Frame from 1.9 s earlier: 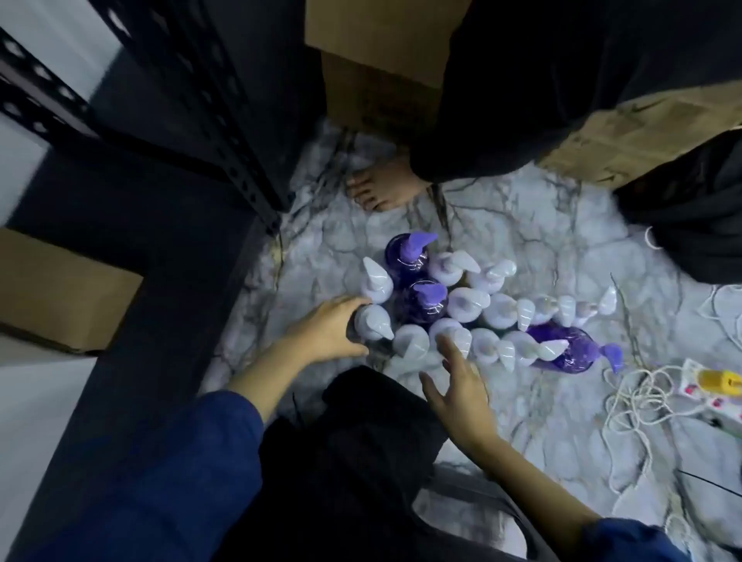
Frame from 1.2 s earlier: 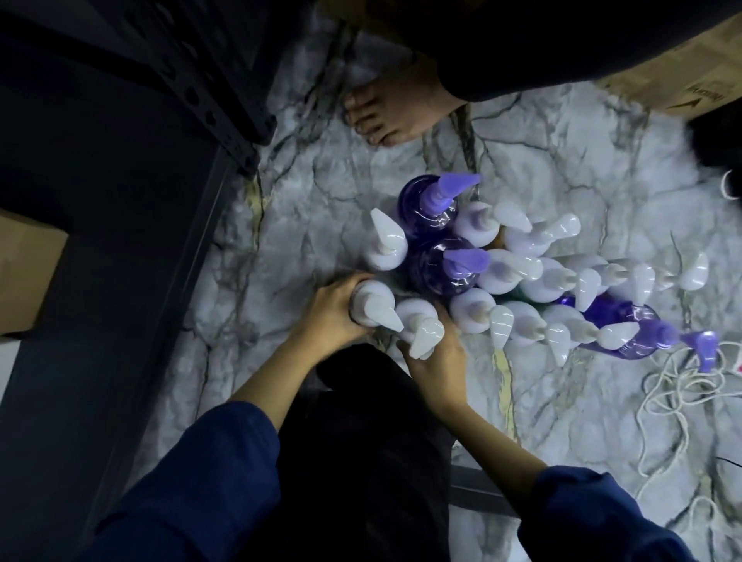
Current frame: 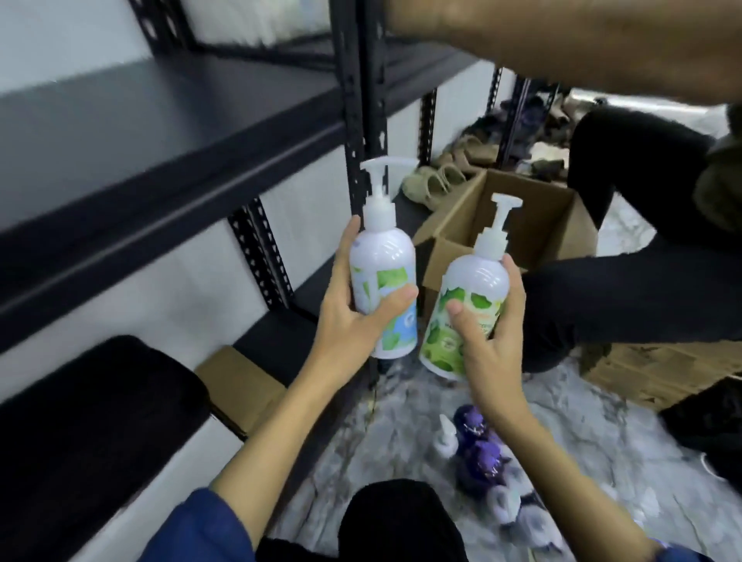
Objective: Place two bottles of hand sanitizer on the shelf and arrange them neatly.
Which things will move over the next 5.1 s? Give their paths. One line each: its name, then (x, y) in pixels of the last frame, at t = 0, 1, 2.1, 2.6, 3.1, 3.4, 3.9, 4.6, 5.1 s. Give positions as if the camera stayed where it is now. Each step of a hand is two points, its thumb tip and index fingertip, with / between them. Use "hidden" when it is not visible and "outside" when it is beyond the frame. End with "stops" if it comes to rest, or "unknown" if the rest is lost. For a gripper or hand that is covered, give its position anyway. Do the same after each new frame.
white pump bottle with blue label: (384, 287) outside outside outside outside outside outside outside outside
white pump bottle with green label: (466, 313) outside (76, 32) (71, 29) (70, 28) stops
right hand: (447, 299)/(501, 255) outside (49, 28)/outside (36, 28)/outside (38, 25)/outside (95, 70)/(113, 36) (149, 104)/(151, 93) stops

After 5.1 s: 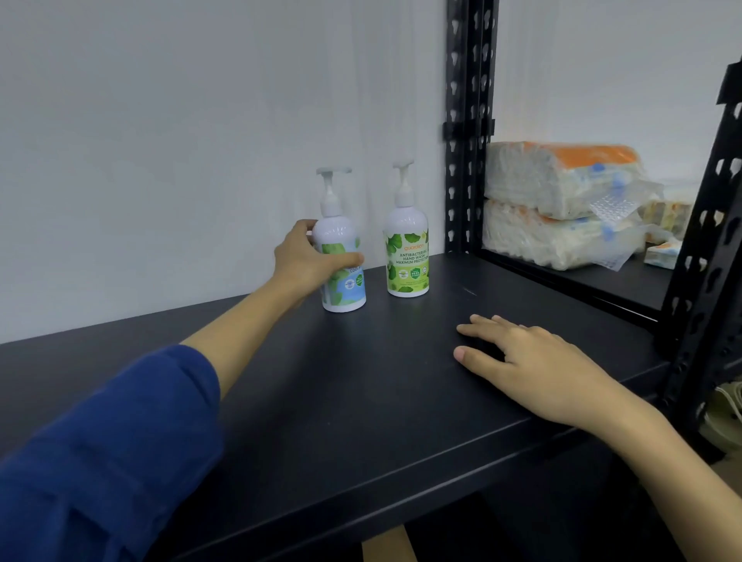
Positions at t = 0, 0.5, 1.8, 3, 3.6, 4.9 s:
white pump bottle with blue label: (340, 262) (314, 268) (293, 269) (289, 269) (287, 262) (287, 262)
left hand: (361, 254)/(327, 225) (347, 269)/(308, 225) (317, 295)/(278, 225) (290, 292)/(263, 247) (585, 523)/(556, 460) outside
right hand: (452, 344)/(448, 315) (452, 344)/(447, 317) (451, 345)/(448, 318) (451, 342)/(453, 324) outside/(685, 547) outside

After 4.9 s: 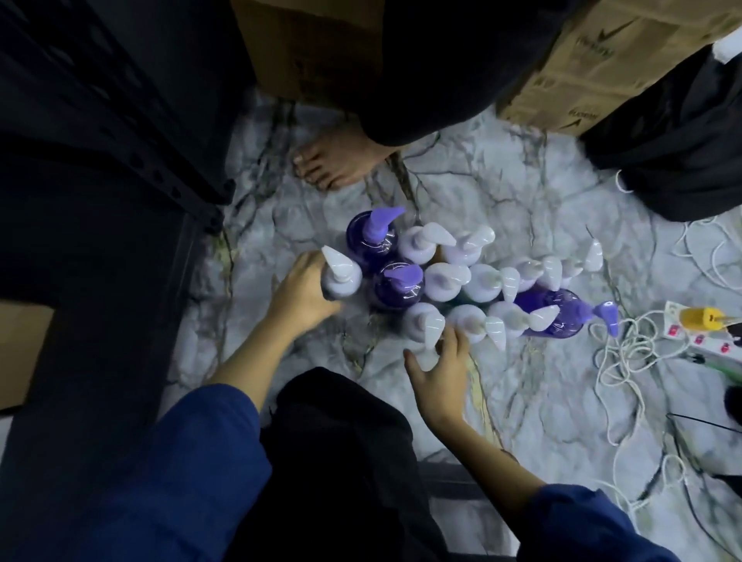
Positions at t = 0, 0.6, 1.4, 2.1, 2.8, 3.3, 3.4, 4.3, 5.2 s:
white pump bottle with blue label: (422, 324) (418, 327) (326, 298) hidden hidden hidden hidden hidden hidden
right hand: (406, 352)/(434, 321) (391, 334)/(413, 320) (237, 293)/(407, 32) unknown

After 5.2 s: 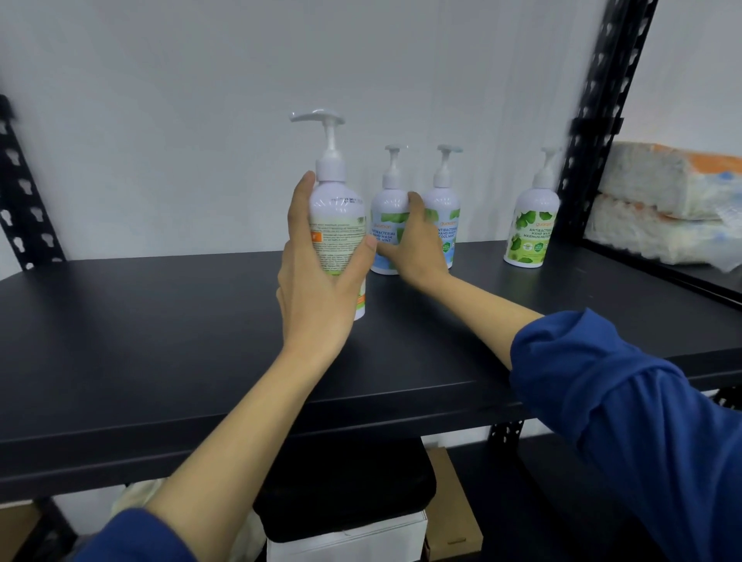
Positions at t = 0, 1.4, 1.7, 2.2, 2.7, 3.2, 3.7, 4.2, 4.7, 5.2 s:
white pump bottle with green label: (337, 245) (350, 250) (439, 225) (520, 212) (518, 226) (520, 229) (524, 229) (527, 229) (525, 228) (520, 227)
left hand: (369, 239)/(310, 174) (368, 237)/(315, 183) (443, 210)/(393, 161) (521, 199)/(471, 177) (515, 222)/(477, 195) (538, 229)/(480, 197) (522, 233)/(481, 201) (519, 243)/(483, 200) (525, 242)/(485, 190) (522, 246)/(482, 197)
right hand: (371, 243)/(406, 196) (414, 242)/(430, 213) (522, 311)/(518, 306) (547, 326)/(530, 298) stops

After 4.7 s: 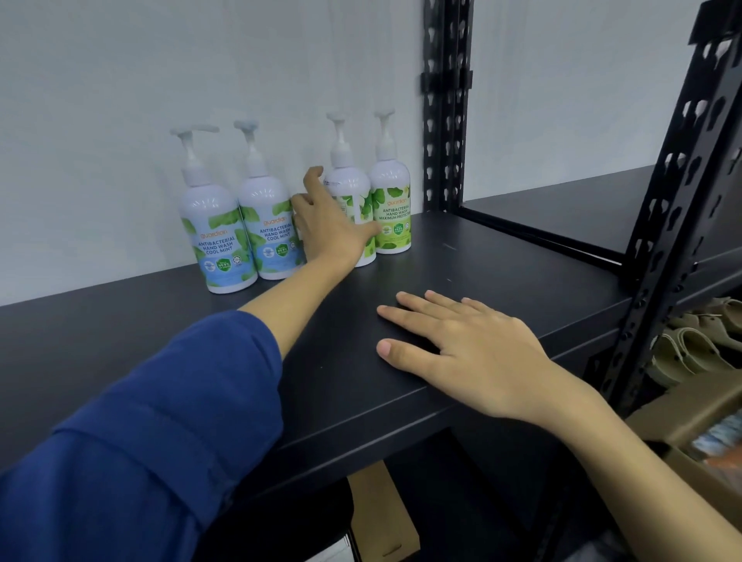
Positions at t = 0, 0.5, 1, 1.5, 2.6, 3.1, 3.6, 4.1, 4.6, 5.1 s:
left hand: (380, 226)/(322, 170) (380, 231)/(325, 179) (379, 231)/(326, 172) (373, 234)/(314, 172) (335, 244)/(330, 242) (387, 288)/(373, 273) outside outside outside outside
right hand: (374, 339)/(365, 297) (375, 340)/(365, 298) (374, 339)/(367, 298) (374, 339)/(366, 299) (376, 340)/(370, 303) (507, 377)/(493, 355) outside outside outside outside

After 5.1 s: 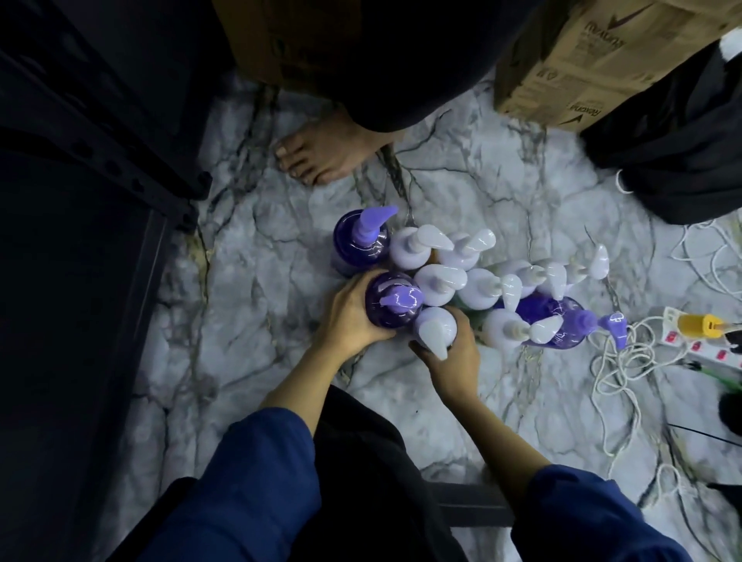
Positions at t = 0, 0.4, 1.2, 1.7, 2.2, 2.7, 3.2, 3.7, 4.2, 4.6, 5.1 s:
large purple pump bottle: (393, 300) (401, 323) hidden hidden hidden hidden hidden hidden hidden hidden hidden
white pump bottle with blue label: (435, 329) (456, 373) hidden hidden hidden hidden hidden hidden hidden hidden hidden
left hand: (401, 334)/(385, 273) (416, 370)/(400, 288) unknown
right hand: (413, 339)/(435, 310) (412, 372)/(431, 352) unknown

